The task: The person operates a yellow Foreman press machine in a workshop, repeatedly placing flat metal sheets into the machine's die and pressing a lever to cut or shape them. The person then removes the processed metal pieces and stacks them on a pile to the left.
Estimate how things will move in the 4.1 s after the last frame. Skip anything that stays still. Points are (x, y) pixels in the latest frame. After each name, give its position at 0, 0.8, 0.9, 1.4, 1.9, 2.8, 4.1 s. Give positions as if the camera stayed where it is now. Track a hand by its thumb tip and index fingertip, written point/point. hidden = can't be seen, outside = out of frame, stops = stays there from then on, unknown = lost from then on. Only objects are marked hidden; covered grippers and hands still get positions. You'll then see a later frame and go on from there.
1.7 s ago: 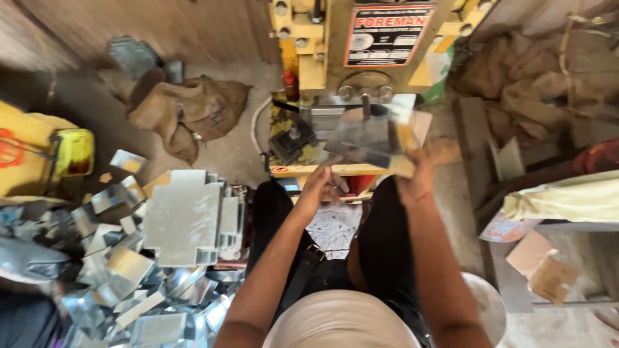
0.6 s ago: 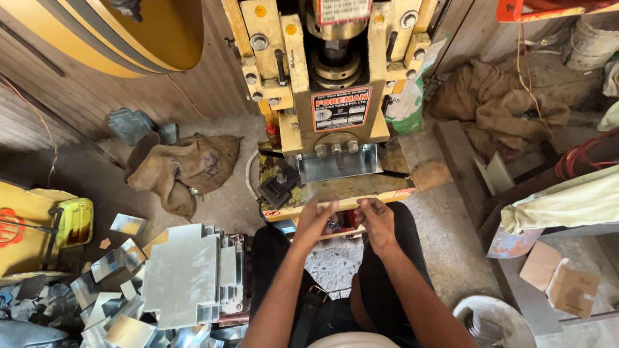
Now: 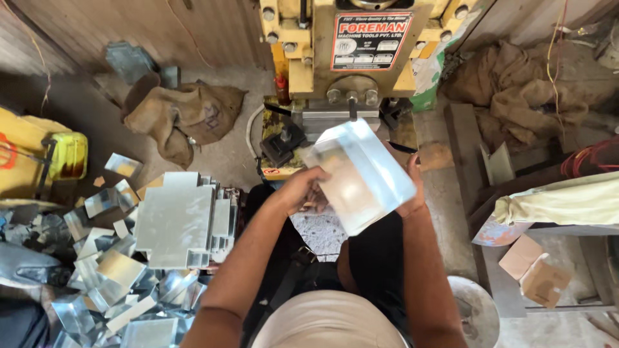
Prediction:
notched metal sheet 1: (360, 176) (337, 129) (338, 122) (342, 119) (307, 172) hidden hidden
notched metal sheet 2: (175, 220) (175, 220) (175, 220) (175, 220) (175, 220) (138, 228) (340, 157)
left hand: (326, 169)/(335, 181) (305, 150)/(300, 135) (306, 146)/(300, 132) (321, 147)/(307, 130) (279, 216)/(273, 206) (138, 221)/(90, 237) (307, 169)/(309, 166)
right hand: (414, 155)/(378, 152) (357, 149)/(376, 130) (357, 145)/(375, 128) (356, 133)/(370, 119) (343, 171)/(351, 163) (340, 214)/(333, 211) (380, 163)/(382, 152)

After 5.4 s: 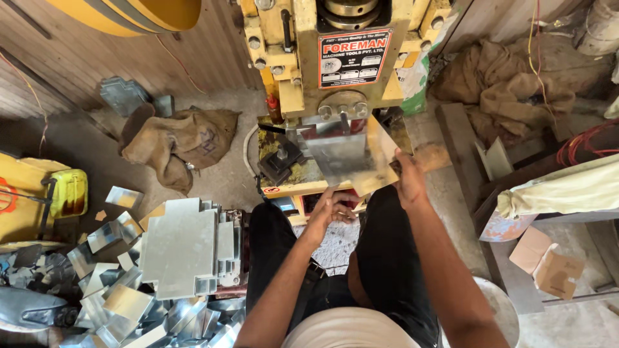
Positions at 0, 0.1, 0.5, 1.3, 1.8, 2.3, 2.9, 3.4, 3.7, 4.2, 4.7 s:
notched metal sheet 2: (354, 157) (356, 157) (342, 153) (363, 167) (344, 163) (343, 158) (351, 137) (364, 160) (341, 155) (344, 147) (349, 142)
left hand: (327, 198)/(342, 181) (331, 202)/(347, 186) (338, 206)/(337, 177) (332, 204)/(338, 181) (319, 195)/(320, 191) (308, 183)/(314, 175) (287, 179)/(309, 175) (321, 183)/(328, 174) (317, 176)/(312, 165) (332, 199)/(337, 195) (352, 159)/(357, 173)
right hand: (398, 151)/(392, 155) (405, 154)/(398, 155) (372, 285)/(363, 286) (386, 222)/(382, 206) (395, 190)/(385, 192) (389, 176)/(387, 164) (417, 164)/(397, 162) (375, 175)/(373, 167) (358, 177)/(354, 180) (363, 175)/(360, 175) (403, 169)/(373, 172)

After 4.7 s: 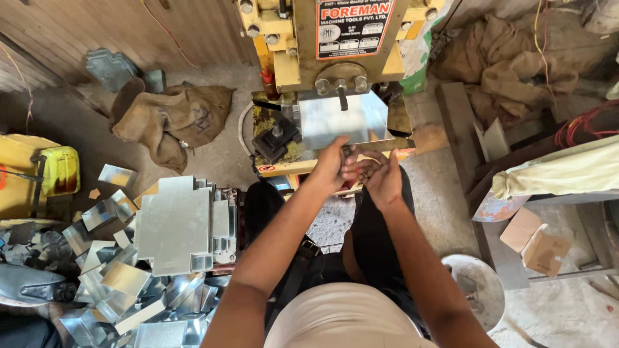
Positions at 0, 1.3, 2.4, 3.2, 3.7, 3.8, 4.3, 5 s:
notched metal sheet 2: (343, 121) (341, 117) (135, 279) (138, 295) stops
notched metal sheet 3: (174, 225) (174, 225) (174, 225) (250, 189) (342, 163) (341, 164) (338, 147) (345, 129)
left hand: (346, 139)/(351, 152) (307, 141)/(289, 131) (210, 199)/(193, 192) (223, 195)/(217, 198) (309, 178)/(307, 165) (310, 186)/(309, 177) (301, 158)/(305, 155) (281, 155)/(306, 149)
right hand: (397, 149)/(367, 152) (364, 138)/(395, 113) (287, 213)/(279, 212) (345, 216)/(347, 187) (383, 168)/(380, 162) (385, 167)/(380, 160) (380, 145)/(379, 133) (399, 114)/(378, 120)

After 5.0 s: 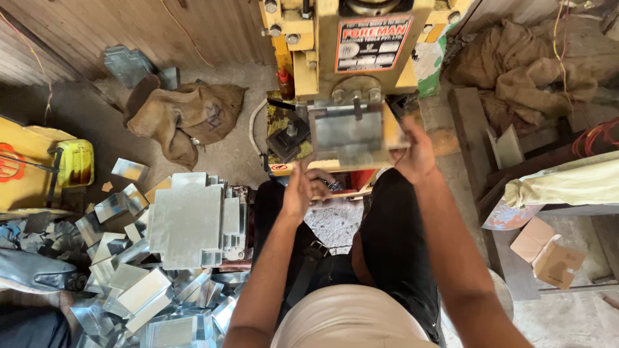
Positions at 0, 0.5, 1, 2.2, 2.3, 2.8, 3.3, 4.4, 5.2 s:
notched metal sheet 3: (356, 135) (357, 161) (352, 151) (372, 145) (353, 139) (353, 136) (358, 136) (351, 118) (349, 122)
left hand: (292, 161)/(317, 155) (343, 181)/(334, 162) (324, 179)/(325, 175) (325, 169)/(335, 162) (325, 166)/(324, 155) (338, 190)/(338, 182) (355, 156)/(361, 169) (318, 146)/(311, 132) (326, 182)/(303, 145)
right hand: (412, 122)/(390, 127) (393, 263)/(373, 262) (393, 170)/(404, 150) (381, 163)/(387, 149) (363, 168)/(360, 163) (366, 163)/(362, 165) (411, 160)/(388, 159) (374, 140)/(392, 124) (400, 141)/(394, 128)

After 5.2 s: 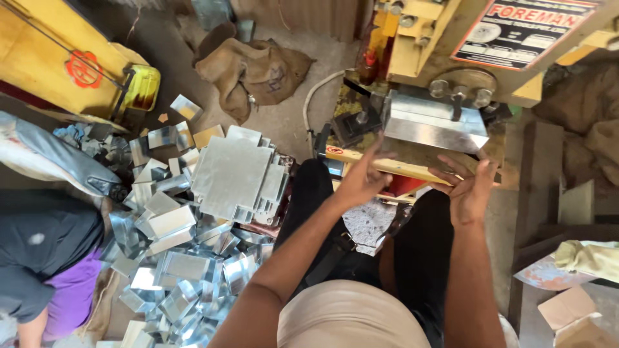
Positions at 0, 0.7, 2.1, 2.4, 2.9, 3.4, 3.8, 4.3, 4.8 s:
notched metal sheet 3: (435, 124) (428, 166) hidden hidden hidden hidden hidden hidden hidden
notched metal sheet 4: (232, 174) (232, 174) (206, 171) (270, 179) (400, 174) (416, 153) (418, 153) (425, 145) (414, 156)
left hand: (389, 176)/(379, 132) (380, 210)/(379, 175) (186, 158)/(168, 162) (250, 164)/(240, 166) (365, 156)/(364, 147) (374, 153)/(374, 156) (368, 145)/(375, 155) (363, 144)/(383, 140) (393, 180)/(392, 158)
right hand: (487, 160)/(482, 145) (469, 176)/(478, 176) (365, 206)/(356, 202) (381, 212)/(374, 207) (422, 208)/(426, 187) (462, 173)/(467, 158) (482, 168)/(470, 157) (483, 152)/(471, 148) (463, 224)/(456, 218)

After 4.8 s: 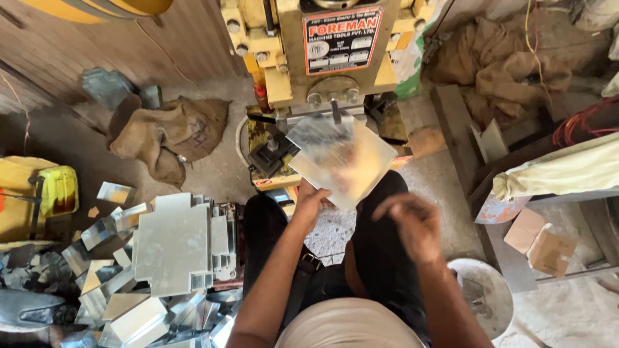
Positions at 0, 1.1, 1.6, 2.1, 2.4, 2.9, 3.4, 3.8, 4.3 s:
notched metal sheet 4: (341, 159) (342, 150) (360, 145) (342, 150) (344, 145) (343, 130) (353, 155) (343, 132) (343, 130)
left hand: (329, 189)/(322, 169) (284, 169)/(307, 172) (311, 176)/(329, 172) (321, 173)/(314, 158) (332, 196)/(337, 194) (344, 143)/(348, 156) (286, 159)/(311, 156) (316, 158)/(301, 138) (314, 154)/(294, 144)
right hand: (392, 208)/(386, 204) (409, 159)/(383, 165) (392, 159)/(388, 147) (357, 174)/(355, 174) (359, 171)/(357, 171) (396, 162)/(365, 167) (387, 149)/(399, 134) (364, 150)/(381, 128) (365, 148)/(382, 128)

